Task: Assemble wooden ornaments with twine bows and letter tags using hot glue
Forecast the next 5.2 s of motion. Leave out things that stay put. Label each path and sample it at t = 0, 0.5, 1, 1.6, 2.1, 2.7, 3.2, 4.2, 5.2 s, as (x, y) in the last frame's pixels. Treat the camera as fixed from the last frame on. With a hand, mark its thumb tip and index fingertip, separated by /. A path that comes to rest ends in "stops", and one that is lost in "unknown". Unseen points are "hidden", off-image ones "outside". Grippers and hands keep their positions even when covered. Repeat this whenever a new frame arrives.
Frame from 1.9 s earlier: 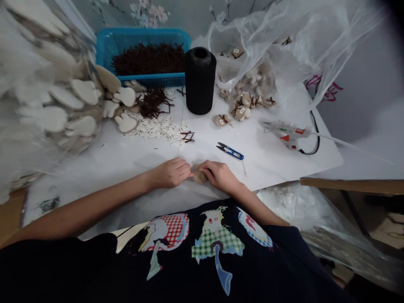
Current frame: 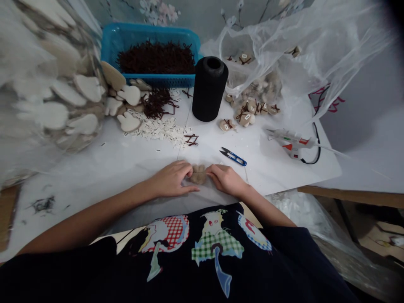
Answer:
beige bunny-shaped ornament: (199, 175) (197, 176) (194, 174) (191, 176) (185, 164) (180, 157) (182, 162) (186, 163) (186, 162)
strand of black thread: (184, 139) (192, 141) (200, 144) hidden hidden hidden (175, 155) hidden (184, 128)
left hand: (199, 190)/(188, 178) (196, 163)/(186, 165) (185, 148)/(182, 156) (208, 119)/(207, 113) (191, 133)/(187, 117) (182, 163)/(174, 154) (172, 178)/(157, 177) (178, 209)/(166, 199) (193, 168)/(179, 159)
right hand: (209, 174)/(204, 173) (202, 181)/(196, 176) (197, 182)/(198, 187) (199, 180)/(192, 171) (198, 167)/(187, 156) (193, 163)/(179, 154) (195, 164)/(182, 156) (197, 164)/(185, 158) (197, 164)/(185, 161)

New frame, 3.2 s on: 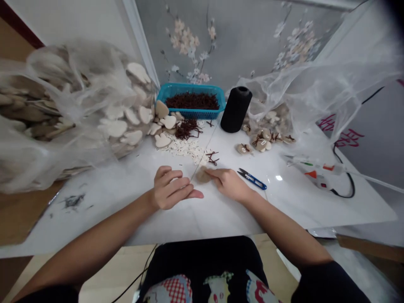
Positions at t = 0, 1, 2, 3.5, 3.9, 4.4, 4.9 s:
beige bunny-shaped ornament: (203, 175) (206, 177) (207, 176) (203, 168) (203, 173) (209, 175) (211, 184)
strand of black thread: (201, 162) hidden (210, 139) stops
left hand: (194, 186)/(181, 182) (195, 223)/(184, 208) (214, 182)/(200, 174) (196, 162)/(197, 160) (200, 168)/(203, 171) (206, 190)/(207, 181) (202, 217)/(207, 188)
right hand: (216, 178)/(203, 170) (217, 178)/(206, 172) (218, 178)/(206, 175) (211, 180)/(208, 182) (216, 176)/(207, 177) (219, 171)/(214, 174) (218, 175)/(215, 180)

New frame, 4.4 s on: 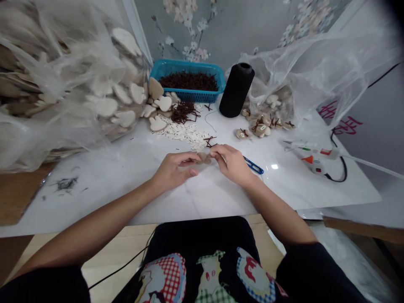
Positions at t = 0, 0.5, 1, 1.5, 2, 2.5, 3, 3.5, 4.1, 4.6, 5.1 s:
beige bunny-shaped ornament: (205, 157) (207, 165) (206, 153) (203, 152) (202, 158) (206, 162) (205, 161) (206, 159) (268, 159) (271, 159) (271, 159)
beige bunny-shaped ornament: hidden hidden hidden hidden hidden hidden hidden hidden hidden (146, 123) (195, 178)
left hand: (201, 170)/(203, 163) (196, 196)/(203, 170) (155, 139)/(195, 154) (166, 141)/(196, 149) (187, 163)/(201, 159) (199, 189)/(202, 166) (182, 167)/(203, 162) (186, 165)/(205, 161) (168, 123)/(163, 118) (153, 112)/(147, 125) (195, 174)/(198, 167)
right hand: (215, 154)/(209, 157) (214, 158)/(210, 162) (214, 158)/(212, 164) (211, 159)/(207, 160) (213, 158)/(207, 158) (212, 155)/(211, 158) (206, 158)/(206, 157) (209, 155)/(207, 150) (274, 157)/(281, 149) (236, 174)/(236, 163) (200, 188)/(197, 183)

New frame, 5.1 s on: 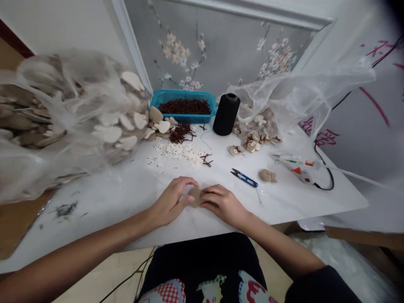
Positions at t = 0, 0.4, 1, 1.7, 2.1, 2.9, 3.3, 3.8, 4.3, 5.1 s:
beige bunny-shaped ornament: (196, 197) (197, 201) (199, 196) (207, 167) (200, 172) (214, 160) (210, 180) (211, 178) (214, 176) (191, 186)
strand of black thread: (202, 140) (202, 140) (202, 140) (204, 141) hidden hidden (209, 157) (209, 162) (192, 160) (200, 164)
left hand: (196, 193)/(198, 186) (197, 225)/(201, 197) (179, 217)/(179, 190) (205, 111)/(206, 124) (205, 115)/(199, 134) (202, 136)/(188, 150) (220, 199)/(204, 189) (218, 210)/(216, 184) (195, 189)/(184, 186) (201, 193)/(183, 202)
right hand: (201, 206)/(198, 202) (204, 206)/(200, 202) (210, 201)/(203, 205) (214, 172)/(215, 174) (208, 178)/(208, 178) (220, 165)/(221, 169) (218, 183)/(215, 184) (217, 185)/(212, 186) (223, 180)/(220, 182) (202, 191)/(200, 197)

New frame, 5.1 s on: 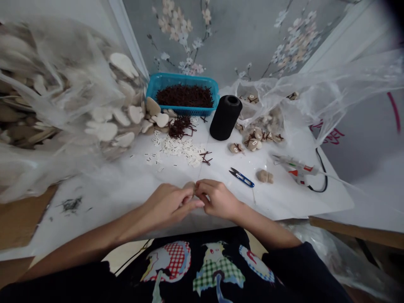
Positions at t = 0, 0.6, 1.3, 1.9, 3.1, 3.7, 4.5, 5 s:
beige bunny-shaped ornament: (191, 189) (200, 190) (198, 201) (193, 198) (198, 197) (208, 177) (219, 172) (217, 172)
strand of black thread: (201, 168) (206, 168) (206, 169) (202, 174) (206, 175) hidden hidden hidden
left hand: (202, 200)/(184, 206) (191, 209)/(188, 205) (194, 164)/(191, 186) (203, 209)/(184, 219) (207, 209)/(191, 219) (225, 124)/(226, 130) (220, 180)/(214, 172) (219, 181)/(214, 167)
right hand: (202, 194)/(199, 200) (211, 194)/(211, 200) (210, 205)/(209, 211) (201, 201)/(199, 208) (204, 206)/(198, 208) (217, 180)/(212, 183) (225, 177)/(222, 178) (224, 170)/(223, 175)

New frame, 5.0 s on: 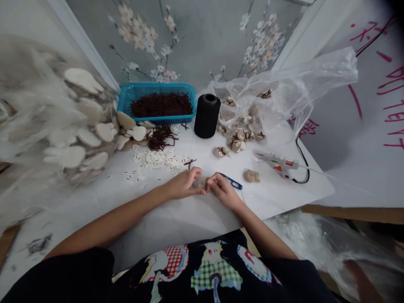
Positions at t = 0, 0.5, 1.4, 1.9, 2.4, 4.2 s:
strand of black thread: hidden hidden (201, 157) hidden hidden (173, 186)
left hand: (206, 192)/(201, 178) (202, 182)/(192, 180) (179, 153)/(195, 167) (190, 138)/(197, 145) (220, 130)/(213, 128) (180, 283)/(167, 292)
right hand: (209, 181)/(210, 185) (212, 187)/(211, 191) (205, 181)/(206, 181) (205, 181)/(206, 181) (202, 181)/(203, 180) (207, 186)/(207, 189)

